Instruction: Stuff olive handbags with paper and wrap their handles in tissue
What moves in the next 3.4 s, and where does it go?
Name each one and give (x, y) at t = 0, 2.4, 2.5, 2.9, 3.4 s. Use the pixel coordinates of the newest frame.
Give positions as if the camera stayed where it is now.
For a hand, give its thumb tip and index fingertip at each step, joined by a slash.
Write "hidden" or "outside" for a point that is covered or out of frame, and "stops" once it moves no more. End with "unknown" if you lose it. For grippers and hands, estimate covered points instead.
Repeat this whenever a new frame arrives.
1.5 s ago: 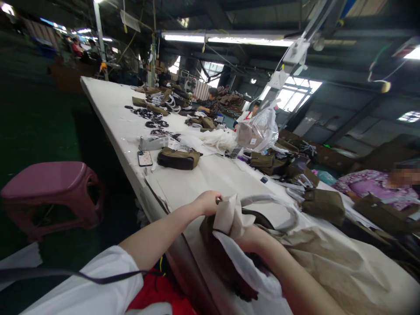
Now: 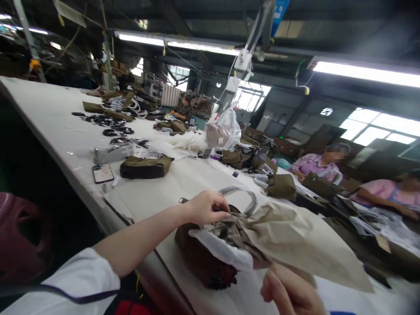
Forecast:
olive handbag with flower charm: (210, 254) (219, 274) (219, 268) (222, 262) (214, 258)
beige stuffing paper: (289, 241) (237, 233) (231, 243) (219, 244) (230, 232)
left hand: (228, 216)/(229, 212) (230, 248)/(229, 242) (222, 244)/(223, 243) (192, 260)/(214, 251) (203, 250)/(204, 240)

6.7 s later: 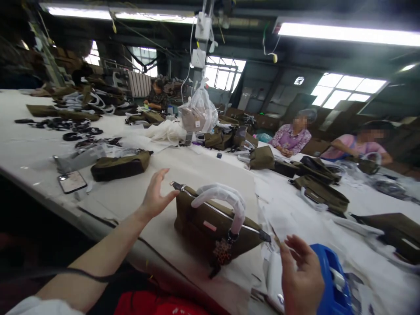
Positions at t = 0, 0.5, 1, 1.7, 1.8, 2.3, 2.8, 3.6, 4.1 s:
white serrated handle tie strip: hidden hidden hidden hidden hidden (269, 236) (270, 236) (212, 246) (224, 217)
left hand: (180, 189)/(171, 170) (228, 201)/(229, 181) (230, 196)/(221, 201) (221, 194)/(209, 195) (221, 191)/(210, 203) (221, 193)/(210, 206) (220, 192)/(209, 205) (211, 179)/(209, 190) (218, 186)/(215, 193)
right hand: (278, 242)/(288, 236) (238, 207)/(241, 194) (251, 208)/(244, 200) (383, 301)/(372, 295) (358, 295)/(350, 291) (266, 249)/(267, 251) (280, 242)/(280, 245) (225, 240)/(211, 236) (219, 227)/(210, 216)

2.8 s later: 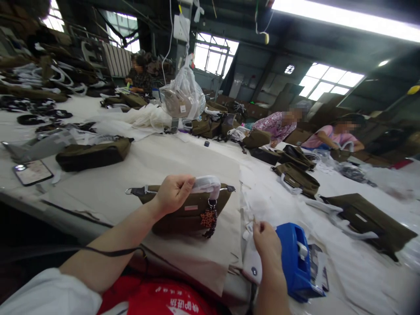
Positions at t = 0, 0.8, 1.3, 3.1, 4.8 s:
olive handbag with flower charm: (187, 210) (180, 215) (179, 221) (174, 234) (186, 202)
white serrated handle tie strip: (249, 219) (180, 243) (198, 213) (204, 190) (201, 158)
left hand: (194, 180)/(184, 194) (186, 167)/(185, 178) (194, 174)/(191, 182) (194, 193)/(195, 199) (147, 200)/(151, 194)
right hand: (256, 225)/(256, 227) (198, 228)/(183, 225) (193, 215)/(183, 205) (201, 167)/(207, 178) (213, 259)/(212, 269)

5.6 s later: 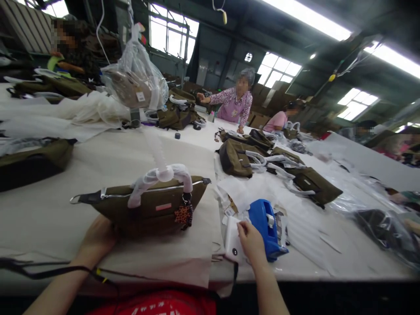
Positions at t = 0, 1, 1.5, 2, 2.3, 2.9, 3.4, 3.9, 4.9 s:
olive handbag with flower charm: (152, 208) (152, 208) (152, 208) (152, 208) (152, 208) (152, 208) (152, 208) (152, 212) (169, 213)
brown barcode hang tag: hidden hidden (231, 199) (223, 223) (180, 268) (172, 264) (148, 267) (134, 264) (149, 231)
right hand: (240, 226)/(238, 227) (242, 219)/(243, 219) (229, 203)/(236, 208) (226, 215)/(225, 214) (177, 256)/(178, 260) (166, 257)/(172, 232) (147, 251)/(140, 248) (132, 245)/(120, 242) (148, 218)/(142, 214)

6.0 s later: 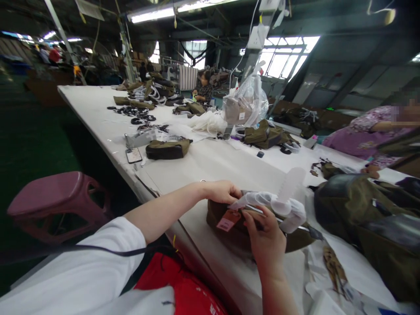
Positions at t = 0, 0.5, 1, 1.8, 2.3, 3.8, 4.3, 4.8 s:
brown barcode hang tag: (228, 220) (235, 227) (233, 230) (234, 233) (239, 233) (223, 227) stops
right hand: (246, 213)/(254, 206) (247, 216)/(249, 213) (246, 215)/(247, 217) (247, 213)/(243, 210) unknown

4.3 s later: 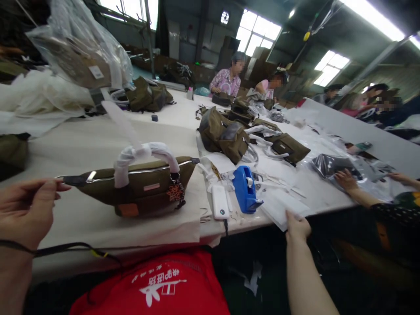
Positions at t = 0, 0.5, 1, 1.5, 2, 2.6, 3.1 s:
white foam wrapping sheet: (283, 208) (263, 148) (220, 157) (230, 150) (141, 250) (37, 237) (76, 206)
white foam wrapping sheet: hidden hidden (213, 168) (196, 179) stops
right hand: (286, 211)/(292, 216) (267, 160)/(268, 162) (217, 168)/(217, 167) (237, 169)/(241, 162) (179, 248)/(173, 260) (222, 204)/(221, 200) (237, 214)/(239, 208)

